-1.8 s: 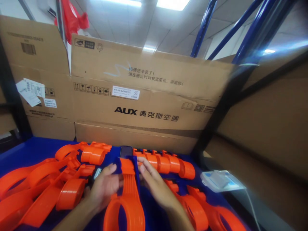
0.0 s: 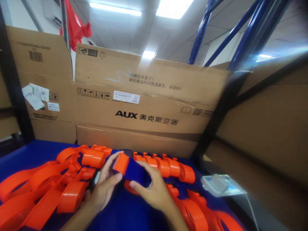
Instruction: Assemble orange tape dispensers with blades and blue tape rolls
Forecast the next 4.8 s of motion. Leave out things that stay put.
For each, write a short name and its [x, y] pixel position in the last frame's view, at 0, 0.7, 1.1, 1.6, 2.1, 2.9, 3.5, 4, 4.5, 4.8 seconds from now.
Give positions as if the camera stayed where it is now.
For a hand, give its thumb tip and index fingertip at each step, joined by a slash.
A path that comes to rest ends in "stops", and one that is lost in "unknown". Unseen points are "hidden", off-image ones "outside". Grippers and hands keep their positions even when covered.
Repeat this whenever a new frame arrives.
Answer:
orange tape dispenser: [126, 170] [120, 168] [119, 167] [138, 168] [127, 161] [114, 153] [115, 158] stops
orange tape dispenser: [93, 158] [93, 158] [93, 158] [93, 158] [93, 158] [93, 158] [93, 158] [93, 158] [101, 159] [105, 147]
blue plastic side guard: [136, 172] [133, 176] [132, 175] [147, 163] [137, 150] hidden hidden hidden hidden hidden
left hand: [121, 171]/[119, 153] [124, 169]/[117, 156] [122, 168]/[115, 155] [130, 185]/[127, 157] [126, 169]/[121, 153] [120, 148]/[117, 144] [120, 153]/[118, 149] [112, 154]/[112, 142] [96, 162]/[108, 150] [100, 155]/[112, 139]
right hand: [132, 181]/[134, 160] [130, 181]/[134, 159] [129, 181]/[133, 161] [144, 171]/[146, 155] [156, 162]/[145, 154] [164, 162]/[149, 160] [166, 162]/[148, 162] [167, 162]/[150, 161] [165, 161]/[149, 162] [163, 161]/[149, 162]

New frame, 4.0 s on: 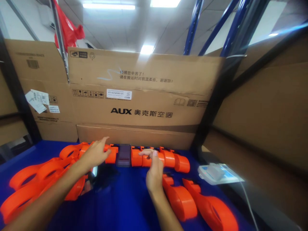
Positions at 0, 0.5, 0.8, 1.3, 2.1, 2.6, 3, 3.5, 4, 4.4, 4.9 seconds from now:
orange tape dispenser: [85, 151] [96, 153] [96, 140] [126, 165] [94, 151] [97, 153] [99, 154] [102, 156] [104, 159] [106, 166] [111, 172]
metal cutting blade: hidden hidden hidden hidden hidden hidden hidden [120, 189] [131, 168] [140, 151] [141, 151]
left hand: [109, 149]/[109, 138] [95, 157]/[106, 146] [97, 150]/[108, 135] [130, 194]/[144, 172] [105, 139]/[106, 144] [110, 141]/[110, 144] [111, 142]/[112, 143] [113, 144]/[115, 144] [116, 145]/[117, 145] [120, 150]/[122, 149] [123, 153]/[125, 148]
right hand: [156, 151]/[141, 152] [154, 151]/[140, 153] [152, 151]/[140, 153] [137, 150]/[139, 155] [119, 185]/[110, 186] [126, 189]/[116, 191] [121, 197]/[112, 191] [125, 191]/[123, 181] [128, 181]/[125, 182] [138, 151]/[137, 150] [139, 150]/[138, 151]

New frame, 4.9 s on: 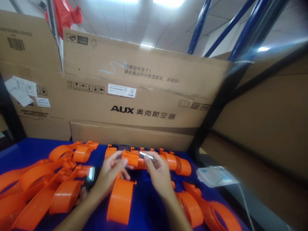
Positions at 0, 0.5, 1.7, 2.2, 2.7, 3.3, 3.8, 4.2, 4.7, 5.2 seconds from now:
metal cutting blade: [146, 155] [145, 155] [132, 152] hidden hidden [129, 151] [131, 152] [128, 150] stops
black plastic blade clamp: hidden hidden hidden hidden hidden [137, 154] [130, 156] [128, 154] stops
right hand: [145, 155]/[142, 154] [143, 156]/[142, 151] [139, 161]/[133, 154] [129, 173]/[123, 167] [129, 183]/[127, 179] [141, 160]/[140, 152] [141, 159]/[140, 149] [148, 181]/[147, 177] [148, 180]/[146, 178] [144, 162]/[146, 165]

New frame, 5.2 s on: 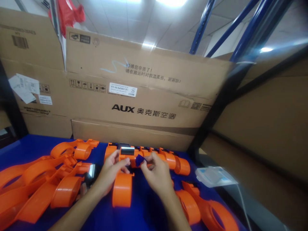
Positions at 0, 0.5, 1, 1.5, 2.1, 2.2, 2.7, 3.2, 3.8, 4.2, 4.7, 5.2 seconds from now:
orange tape dispenser: [124, 180] [124, 181] [124, 182] [111, 169] [114, 172] [114, 171] [117, 176] [123, 183] [123, 185] [123, 185] [123, 186] [130, 194]
metal cutting blade: [128, 148] [128, 149] [129, 149] [112, 137] [116, 140] [115, 139] [120, 142] [129, 150] [129, 151] [129, 150] [129, 151] hidden
black plastic blade clamp: [128, 152] [128, 153] [128, 154] [112, 141] [116, 144] [115, 143] [120, 147] [129, 154] [129, 155] [129, 155] [129, 156] hidden
blue plastic side guard: hidden hidden hidden hidden hidden hidden [139, 164] [140, 155] [137, 159] [135, 160] [135, 161] [141, 165]
left hand: [130, 158]/[128, 153] [130, 157]/[129, 153] [129, 157]/[128, 153] [115, 146]/[114, 146] [118, 148]/[115, 146] [118, 148]/[115, 146] [122, 150]/[120, 148] [130, 157]/[128, 153] [130, 158]/[129, 153] [130, 158]/[130, 154] [131, 159]/[131, 155] [139, 171]/[137, 156]
right hand: [143, 160]/[146, 163] [146, 155]/[149, 155] [143, 155]/[145, 152] [132, 172]/[130, 166] [134, 181]/[132, 177] [135, 181]/[133, 177] [135, 164]/[137, 169] [140, 157]/[142, 157] [138, 161]/[140, 166] [136, 162]/[137, 167] [136, 164]/[139, 168] [143, 158]/[141, 150]

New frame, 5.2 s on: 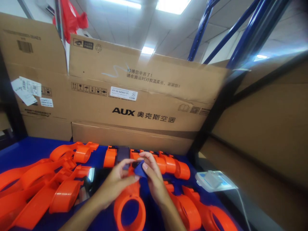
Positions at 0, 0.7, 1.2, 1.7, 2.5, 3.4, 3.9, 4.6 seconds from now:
orange tape dispenser: [130, 199] [122, 186] [110, 169] [113, 172] [131, 180] [135, 176] [130, 172] [120, 160]
blue plastic side guard: hidden hidden hidden hidden [136, 158] [135, 158] [136, 161] [133, 168]
blue plastic side guard: [141, 169] [124, 156] [98, 143] [104, 144] [123, 157] [124, 157] [122, 159] hidden
left hand: [139, 175]/[137, 160] [122, 154]/[127, 157] [97, 142]/[109, 143] [104, 144]/[116, 145] [122, 157]/[124, 153] [125, 158]/[123, 151] [121, 159]/[119, 148] [125, 161]/[119, 147]
right hand: [143, 162]/[141, 154] [144, 157]/[138, 161] [108, 227]/[125, 227] [120, 191]/[126, 200] [140, 160]/[136, 150] [140, 162]/[137, 154] [136, 165]/[135, 153] [130, 173]/[133, 155]

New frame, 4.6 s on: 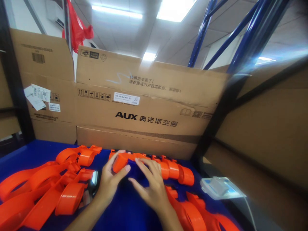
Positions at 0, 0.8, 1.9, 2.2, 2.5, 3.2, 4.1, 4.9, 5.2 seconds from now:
orange tape dispenser: [123, 164] [130, 159] [107, 151] [103, 149] [104, 155] [99, 160] [99, 160] [99, 160] hidden
orange tape dispenser: [88, 157] [88, 157] [88, 157] hidden hidden hidden [107, 158] [115, 169] [109, 174]
blue plastic side guard: [136, 172] [142, 168] hidden hidden hidden hidden hidden hidden hidden
right hand: [133, 177]/[136, 158] [138, 172]/[144, 154] [152, 159]/[143, 164] [149, 160]/[141, 164] [147, 162]/[139, 166] [147, 162]/[140, 166] [140, 164]/[136, 158] [123, 182]/[123, 165] [104, 222]/[103, 183]

